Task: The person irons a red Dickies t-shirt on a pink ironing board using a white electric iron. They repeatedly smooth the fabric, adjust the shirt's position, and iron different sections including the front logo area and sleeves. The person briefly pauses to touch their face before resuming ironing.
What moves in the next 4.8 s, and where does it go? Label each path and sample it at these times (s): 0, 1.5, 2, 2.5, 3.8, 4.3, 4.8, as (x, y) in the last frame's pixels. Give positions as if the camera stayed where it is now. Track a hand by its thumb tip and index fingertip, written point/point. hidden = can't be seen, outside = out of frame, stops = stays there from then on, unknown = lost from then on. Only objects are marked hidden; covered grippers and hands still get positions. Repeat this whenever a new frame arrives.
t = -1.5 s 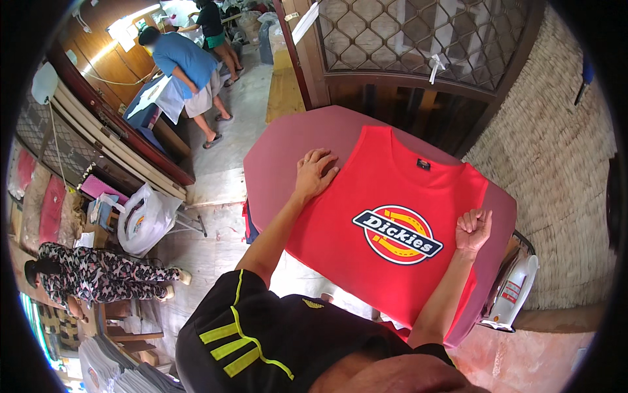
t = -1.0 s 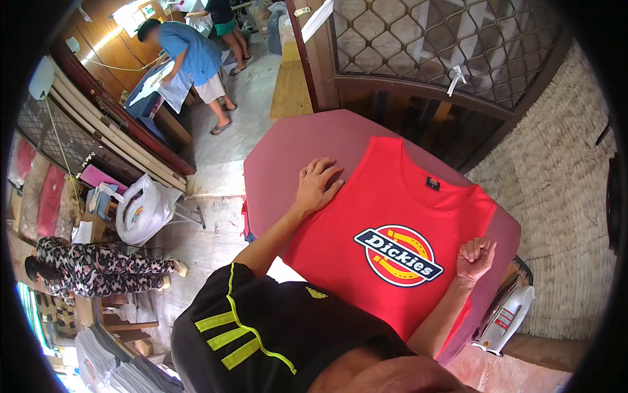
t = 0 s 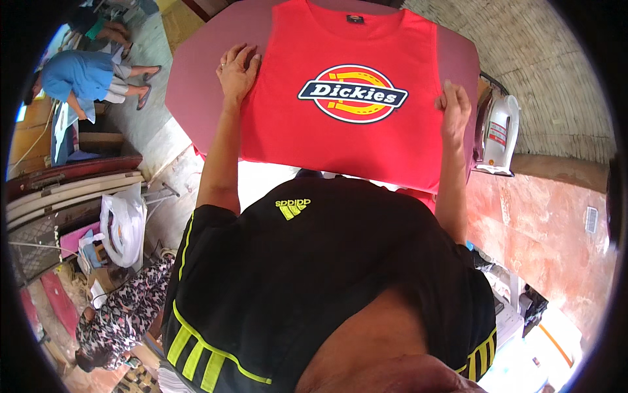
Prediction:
left hand: (257, 57)/(253, 47) (330, 34)/(308, 8) (321, 30)/(302, 4) (272, 104)/(247, 85) (253, 95)/(240, 84) (290, 96)/(278, 76) (319, 26)/(302, 8)
right hand: (446, 83)/(442, 91) (436, 147)/(446, 139) (432, 142)/(443, 132) (431, 138)/(442, 128) (435, 134)/(446, 125) (426, 120)/(436, 107) (403, 33)/(411, 22)

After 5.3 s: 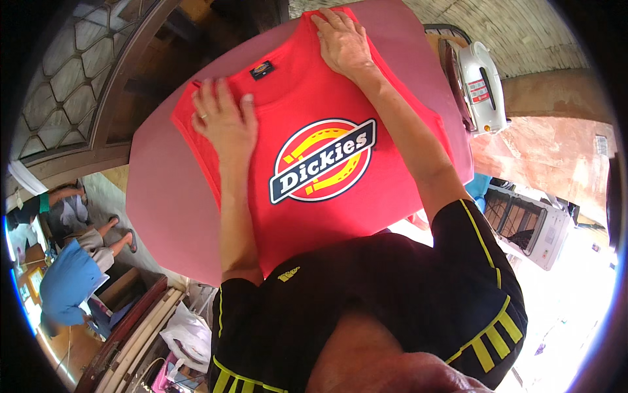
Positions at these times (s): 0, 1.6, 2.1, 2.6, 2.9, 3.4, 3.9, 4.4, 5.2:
red Dickies sleeveless shirt: (323, 162) (326, 158) (324, 160) (316, 162) (315, 160) (318, 159) (320, 163) (311, 180) (317, 161)
left hand: (254, 96)/(227, 80) (350, 41)/(331, 14) (428, 146)/(434, 119) (432, 142)/(436, 113) (438, 143)/(441, 113) (238, 118)/(214, 106) (205, 174)/(181, 168) (235, 218)/(227, 223) (222, 220)/(218, 221)
right hand: (320, 32)/(315, 14) (440, 123)/(441, 113) (446, 152)/(457, 132) (449, 188)/(454, 166) (453, 182)/(453, 169) (417, 129)/(413, 116) (411, 102)/(408, 90) (199, 137)/(183, 113) (270, 241)/(245, 216)

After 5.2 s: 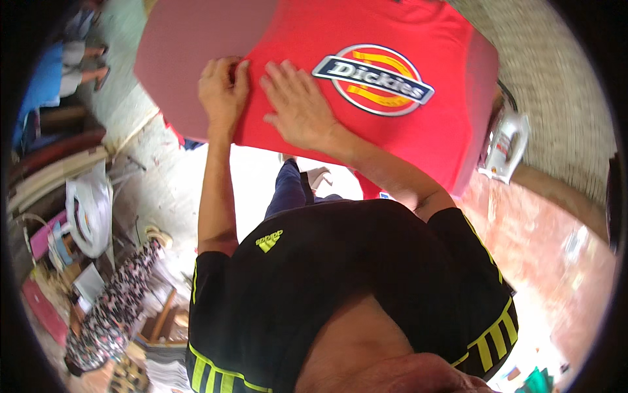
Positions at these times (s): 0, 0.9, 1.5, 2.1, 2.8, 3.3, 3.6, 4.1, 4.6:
red Dickies sleeveless shirt: (371, 82) (357, 83) (354, 100) (358, 89) (352, 83) (354, 95) (371, 85) (368, 88) (370, 82)
left hand: (244, 63)/(238, 62) (326, 5)/outside (436, 55)/(443, 38) (443, 46)/(450, 26) unknown
right hand: (265, 117)/(265, 77) (416, 49)/(430, 34) (442, 16)/(442, 4) (460, 132)/(473, 121) (450, 160)/(464, 151) (449, 150)/(461, 139) (437, 121)/(452, 107) outside (343, 3)/outside

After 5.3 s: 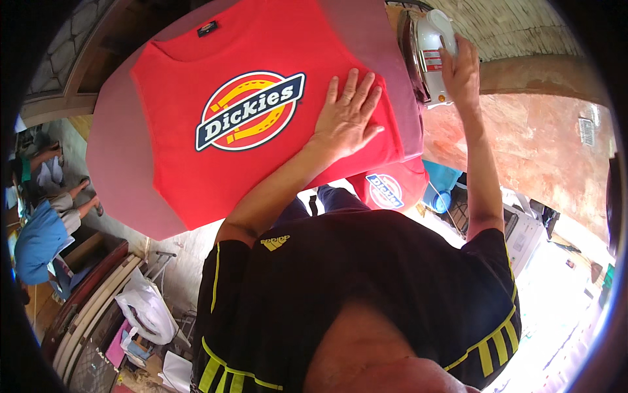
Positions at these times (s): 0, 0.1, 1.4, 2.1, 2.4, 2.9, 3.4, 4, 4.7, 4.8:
red Dickies sleeveless shirt: (251, 112) (251, 112) (267, 118) (263, 116) (263, 118) (257, 114) (251, 113) (257, 116) (236, 116) (236, 116)
white electric iron: (433, 59) (434, 60) (346, 36) (336, 14) (329, 10) (353, 60) (358, 78) (329, 16) (335, 26) (323, 21)
left hand: (379, 125)/(375, 86) (386, 129)/(385, 91) outside outside outside outside outside outside (212, 71)/(185, 56) (205, 69)/(178, 56)
right hand: (440, 48)/(453, 35) (438, 35)/(443, 40) (342, 5)/outside outside outside (347, 40)/(360, 19) (365, 69)/(380, 63) outside (335, 14)/outside (319, 11)/outside

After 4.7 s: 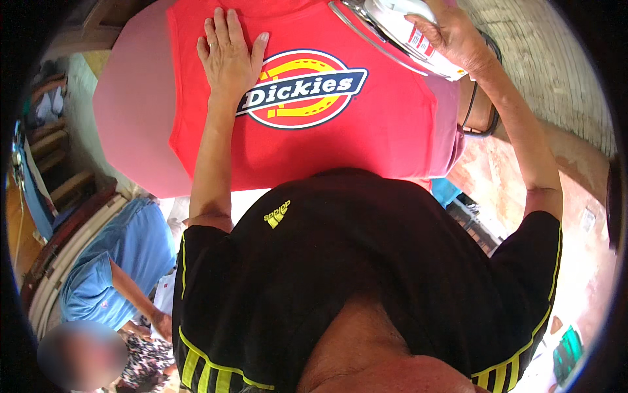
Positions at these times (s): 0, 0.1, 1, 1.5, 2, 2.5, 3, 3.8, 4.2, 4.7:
white electric iron: (410, 33) (402, 25) (322, 18) (287, 28) (361, 23) (418, 126) (415, 132) (405, 155) (356, 165) (287, 176)
left hand: (264, 33)/(238, 8) (257, 29)/(229, 7) (216, 20)/(202, 4) (182, 31)/(180, 15) (196, 29)/(186, 11) (351, 84)/(339, 49) (355, 86)/(345, 50) (343, 84)/(328, 50) (247, 128)/(211, 115) (187, 129)/(170, 129)
right hand: (415, 23)/(427, 8) (403, 14)/(415, 1) (305, 3)/outside (232, 12)/outside outside (426, 118)/(442, 115) (430, 122)/(445, 114) (414, 144)/(429, 139) (356, 168)/(368, 145) (282, 184)/(291, 152)

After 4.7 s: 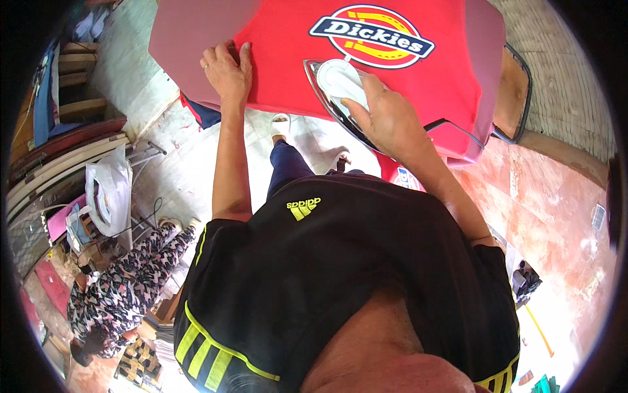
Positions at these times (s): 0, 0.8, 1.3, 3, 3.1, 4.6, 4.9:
white electric iron: (349, 101) (288, 79) (270, 75) outside outside outside (265, 58)
left hand: (247, 45)/(229, 40) (223, 37)/(222, 32) (217, 31)/(217, 28) outside outside outside outside
right hand: (344, 104)/(359, 81) (293, 94)/(302, 72) (266, 93)/(286, 75) outside outside outside (259, 79)/(278, 60)

